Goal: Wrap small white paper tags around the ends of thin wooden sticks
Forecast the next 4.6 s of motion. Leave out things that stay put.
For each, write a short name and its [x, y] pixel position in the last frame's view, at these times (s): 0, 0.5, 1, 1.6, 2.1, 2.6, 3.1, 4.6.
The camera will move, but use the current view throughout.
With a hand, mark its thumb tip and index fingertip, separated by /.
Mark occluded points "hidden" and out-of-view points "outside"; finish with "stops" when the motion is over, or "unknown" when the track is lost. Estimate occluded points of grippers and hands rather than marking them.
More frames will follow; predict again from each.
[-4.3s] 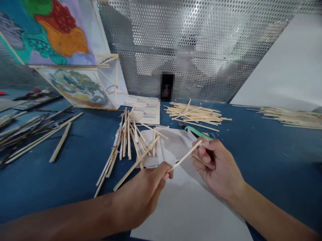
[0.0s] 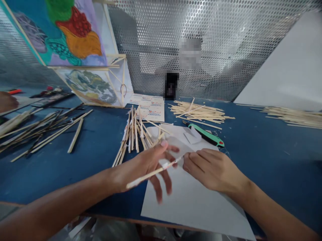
thin wooden stick: [155, 173] [174, 165] [173, 158] [175, 162] [168, 152] [170, 151] [178, 161] [188, 151]
left hand: [173, 153]/[185, 159] [178, 164]/[178, 185] [178, 162]/[179, 177] [179, 167]/[183, 176] [172, 151]/[175, 167] [171, 149]/[179, 167] [180, 163]/[182, 178] [179, 162]/[179, 180]
right hand: [186, 162]/[188, 165] [217, 135]/[215, 142] [181, 238]/[190, 234] [188, 154]/[189, 163] [183, 178]/[184, 188] [169, 221]/[184, 221] [185, 156]/[185, 165] [188, 152]/[186, 159]

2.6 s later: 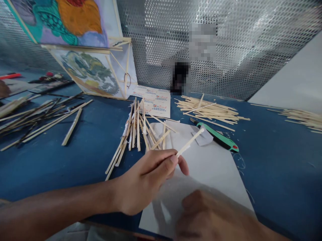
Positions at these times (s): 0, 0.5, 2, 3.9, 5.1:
thin wooden stick: [178, 155] [187, 168] [200, 157] [208, 144] [205, 146]
left hand: [180, 154]/[187, 176] [189, 171]/[190, 188] [188, 170]/[187, 191] [188, 163]/[183, 158] [175, 159]/[179, 159]
right hand: outside [196, 163]/[196, 175] [201, 159]/[196, 166] unknown

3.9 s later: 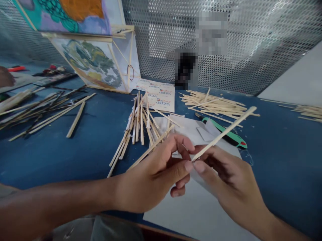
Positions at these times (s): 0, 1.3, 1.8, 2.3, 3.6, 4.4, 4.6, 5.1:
thin wooden stick: [219, 137] [214, 140] [195, 120] [203, 131] [206, 139] [205, 140] [205, 137] [208, 136]
small folded white paper with print: [207, 131] [207, 131] [207, 131] [207, 131] [207, 147] [193, 143] [192, 142] [208, 125]
left hand: [196, 157]/[191, 152] [181, 153]/[185, 153] [178, 133]/[182, 139] [186, 143]/[191, 157] [194, 148]/[190, 166] [197, 155]/[189, 174] [198, 154]/[193, 171] [198, 152]/[190, 171]

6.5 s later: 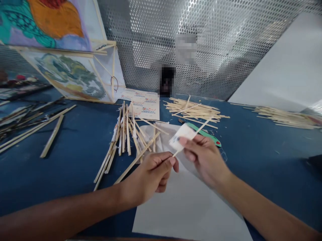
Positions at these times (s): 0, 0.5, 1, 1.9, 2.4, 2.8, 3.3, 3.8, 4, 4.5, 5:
small folded white paper with print: [182, 137] [199, 115] [179, 145] [181, 147] [197, 122] [188, 134] [208, 114] [189, 135] [197, 128] [182, 141] [200, 122]
left hand: [177, 155]/[176, 169] [176, 155]/[173, 173] [175, 155]/[173, 171] [176, 157]/[172, 174] [175, 156]/[172, 174] [176, 157]/[172, 175] [177, 157]/[172, 175] [176, 156]/[172, 174] [177, 156]/[172, 174] [175, 157]/[172, 174] [176, 154]/[171, 170]
right hand: [186, 132]/[188, 139] [186, 129]/[185, 133] [187, 131]/[184, 133] [182, 139]/[181, 142] [190, 129]/[193, 130] [191, 121]/[190, 119] [196, 121]/[194, 119] [193, 122]/[191, 120] [193, 123]/[191, 121] [192, 128]/[192, 125] [205, 131]/[209, 132]

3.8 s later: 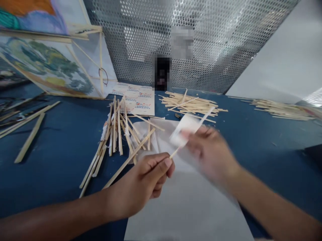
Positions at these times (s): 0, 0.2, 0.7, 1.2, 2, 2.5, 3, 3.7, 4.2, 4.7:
thin wooden stick: [191, 133] [190, 135] [190, 132] [187, 138] [187, 142] [196, 89] [183, 117] [185, 130] [194, 143] [188, 143]
small folded white paper with print: [185, 131] [194, 122] [178, 138] [197, 116] [216, 150] [204, 141] [189, 151] [170, 154] [186, 140] [188, 132]
left hand: [171, 155]/[167, 175] [172, 154]/[168, 174] [170, 155]/[167, 175] [171, 153]/[166, 170] [166, 154]/[170, 165] [156, 147]/[154, 125] [174, 165]/[167, 178] [171, 178]/[163, 192] [175, 169]/[172, 190] [175, 164]/[165, 185]
right hand: [190, 115]/[188, 114] [190, 117]/[188, 115] [188, 123]/[189, 119] [203, 126]/[208, 126] [217, 145]/[216, 147] [196, 147]/[196, 148] [187, 148]/[174, 149] [166, 157]/[168, 167] [192, 134]/[198, 150] [195, 121]/[195, 130]

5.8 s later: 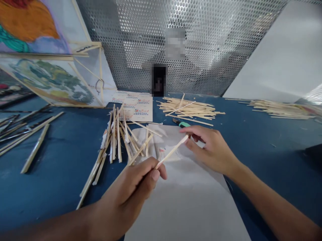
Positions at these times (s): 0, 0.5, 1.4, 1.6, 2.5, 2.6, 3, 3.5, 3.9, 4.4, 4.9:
thin wooden stick: [166, 157] [147, 152] [148, 153] [142, 156] [146, 161] [146, 162] [149, 167] [146, 159] [152, 169] [154, 168] [151, 165]
green and black utility knife: [190, 129] [196, 121] [199, 117] [186, 138] [191, 145] [190, 147] [190, 150] [190, 155] [189, 159] [188, 158] [202, 136]
left hand: [160, 167]/[165, 181] [149, 151]/[151, 169] [150, 151]/[151, 166] [149, 154]/[146, 171] [150, 158]/[157, 173] [148, 159]/[159, 174] [153, 163]/[156, 181] [148, 158]/[150, 178] [156, 168]/[157, 185] [158, 166]/[158, 187] [155, 163]/[157, 182]
right hand: [185, 138]/[182, 133] [197, 134]/[193, 121] [198, 126]/[199, 108] [182, 149]/[181, 128] [184, 152]/[180, 130] [181, 157]/[177, 133] [179, 157]/[177, 135] unknown

